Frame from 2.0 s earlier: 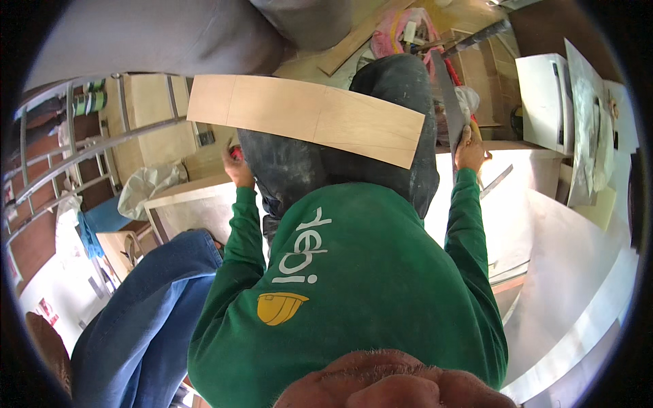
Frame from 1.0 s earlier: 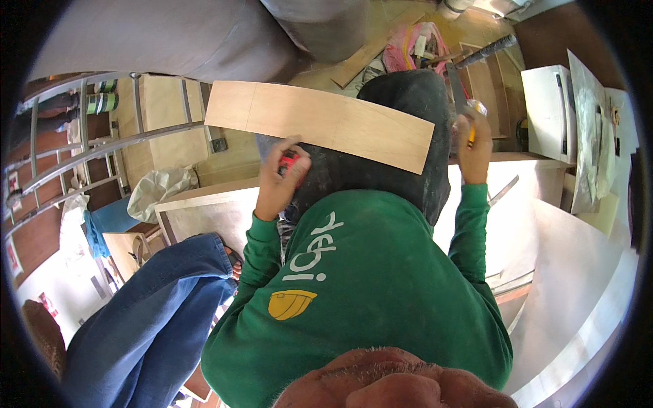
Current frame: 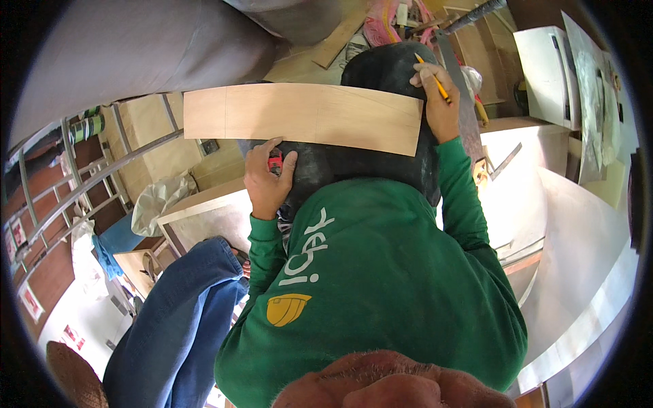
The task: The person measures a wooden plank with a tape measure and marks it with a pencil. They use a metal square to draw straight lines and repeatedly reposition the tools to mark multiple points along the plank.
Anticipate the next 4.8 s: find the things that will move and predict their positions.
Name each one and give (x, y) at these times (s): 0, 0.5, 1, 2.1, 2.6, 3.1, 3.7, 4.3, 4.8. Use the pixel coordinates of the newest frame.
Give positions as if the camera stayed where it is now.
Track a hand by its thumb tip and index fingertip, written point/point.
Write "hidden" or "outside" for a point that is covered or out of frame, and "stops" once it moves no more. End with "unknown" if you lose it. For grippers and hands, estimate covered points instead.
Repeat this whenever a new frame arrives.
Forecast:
light wooden plank: (306, 112) (308, 113) (306, 112) (304, 112) (305, 114) (314, 109) (324, 115) stops
red tape measure: (274, 161) (274, 162) (274, 161) (274, 162) (265, 163) (290, 169) (321, 180) (387, 196) (415, 203)
yellow pencil: (433, 78) (437, 78) (438, 78) (425, 79) (389, 100) (368, 101) (362, 132) (456, 113) (448, 119)
left hand: (294, 154)/(281, 141) (294, 153)/(280, 141) (293, 151)/(279, 140) (291, 151)/(280, 141) (280, 151)/(265, 140) (320, 177)/(289, 148) (339, 176)/(327, 163) (396, 180)/(394, 179) (416, 192)/(423, 188)
right hand: (423, 72)/(413, 69) (430, 69)/(418, 67) (431, 67)/(419, 65) (408, 85)/(407, 70) (375, 153)/(379, 86) (355, 143)/(355, 109) (365, 158)/(364, 156) (442, 111)/(440, 104) (436, 114)/(438, 117)

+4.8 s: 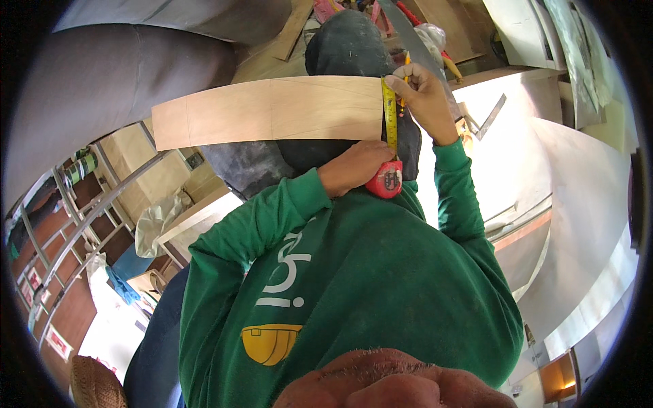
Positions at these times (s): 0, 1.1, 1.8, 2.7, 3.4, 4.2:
red tape measure: (386, 178) (366, 174) (364, 174) (369, 174) (225, 162) (228, 139)
yellow pencil: (405, 82) (402, 78) (403, 79) (405, 76) (304, 59) (342, 85)
left hand: (385, 167)/(394, 162) (377, 152)/(383, 166) (377, 158)/(381, 170) (376, 167)/(387, 172) (225, 141)/(234, 144) (228, 134)/(229, 139)
right hand: (390, 79)/(394, 81) (384, 84)/(393, 87) (384, 85)/(396, 88) (386, 85)/(395, 85) (290, 89)/(298, 61) (327, 112)/(331, 86)

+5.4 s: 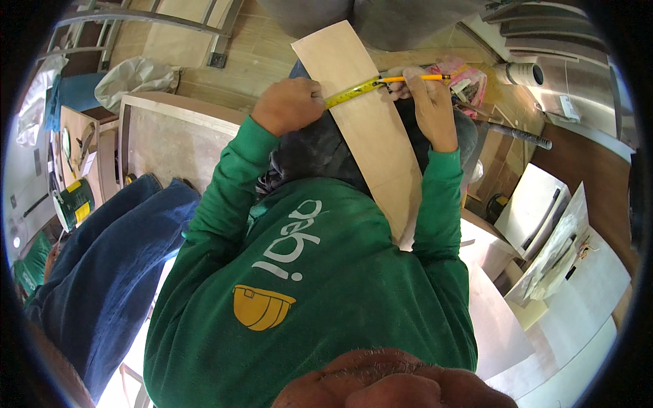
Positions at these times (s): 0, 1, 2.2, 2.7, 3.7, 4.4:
light wooden plank: (371, 128) (371, 128) (371, 128) (371, 128) (371, 126) (451, 115)
red tape measure: (309, 108) (297, 117) (295, 118) (295, 117) (297, 64) (269, 96)
yellow pencil: (414, 79) (389, 56) (383, 52) (382, 54) (409, 146) hidden
left hand: (317, 97)/(311, 102) (315, 102)/(302, 106) (310, 100)/(296, 105) (310, 100)/(296, 104) (305, 55)/(297, 58) (291, 105)/(284, 104)
right hand: (406, 72)/(392, 79) (368, 72)/(370, 72) (364, 71)/(366, 69) (365, 72)/(365, 68) (405, 139)/(407, 136) (458, 82)/(449, 72)

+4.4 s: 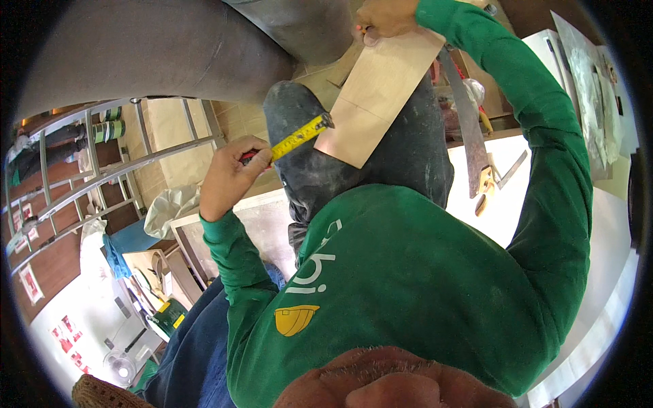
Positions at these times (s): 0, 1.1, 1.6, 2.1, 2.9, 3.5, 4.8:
light wooden plank: (393, 66) (300, 101) (320, 113) stops
red tape measure: (250, 158) (343, 193) (329, 167) (335, 157) (347, 172) (345, 168) (343, 167)
yellow pencil: hidden hidden (406, 86) (395, 112) (397, 114) (405, 105) (380, 90)
left hand: (267, 154)/(265, 156) (355, 189)/(355, 185) (333, 160)/(331, 162) (336, 149)/(330, 155) (358, 170)/(351, 154) (354, 165)/(348, 153) (353, 164)/(348, 153)
right hand: (372, 39)/(364, 38) (293, 143)/(291, 141) (385, 84)/(378, 84) (382, 115)/(380, 103) (386, 120)/(381, 110) (389, 110)/(382, 102) (366, 113)/(369, 113)

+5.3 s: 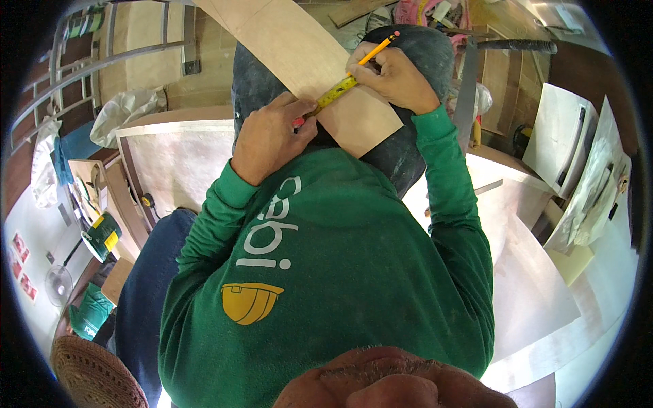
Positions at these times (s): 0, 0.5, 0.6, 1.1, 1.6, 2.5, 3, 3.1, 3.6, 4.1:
red tape measure: (299, 121) (296, 122) (296, 121) (299, 119) (304, 119) (307, 111) (339, 122) (358, 135) (391, 165) (417, 191)
yellow pencil: (375, 51) (370, 49) (368, 48) (369, 49) (369, 50) (442, 77) (441, 180) (449, 191) (459, 209) (467, 222)
hand saw with wooden handle: (467, 102) (467, 102) (467, 102) (467, 102) (467, 102) (467, 102) (467, 102) (467, 102) (457, 129) (477, 146)
left hand: (313, 122)/(309, 106) (310, 122)/(308, 104) (310, 122)/(308, 105) (313, 120)/(310, 105) (319, 119)/(313, 109) (327, 111)/(320, 87) (362, 139)/(357, 92) (370, 151)/(380, 108) (424, 198)/(428, 200) (404, 98)/(409, 98)
right hand: (350, 71)/(352, 72) (348, 70)/(350, 67) (347, 69)/(351, 67) (348, 66)/(353, 66) (349, 67)/(355, 68) (414, 59)/(402, 52) (436, 164)/(431, 152) (445, 175)/(446, 164) (448, 180)/(453, 177) (464, 208)/(466, 207)

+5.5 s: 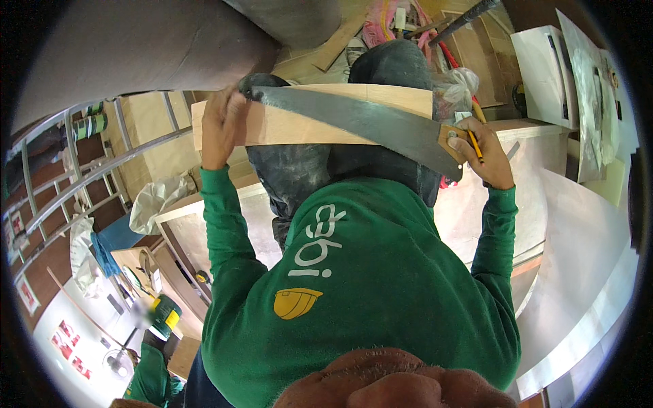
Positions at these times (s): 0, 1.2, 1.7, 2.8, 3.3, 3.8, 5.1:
yellow pencil: (474, 144) (458, 150) (460, 153) (415, 140) (416, 141) (442, 139) (448, 144)
hand saw with wooden handle: (377, 124) (365, 132) (367, 134) (349, 128) (348, 127) (360, 131) (356, 129)
left hand: (240, 99)/(237, 85) (259, 111)/(238, 94) (256, 110)/(237, 93) (263, 111)/(240, 93) stops
right hand: (452, 140)/(459, 132) (440, 146)/(442, 136) (438, 150)/(440, 138) (393, 152)/(403, 119) (395, 152)/(402, 119) (418, 141)/(431, 122) (429, 136)/(432, 133)

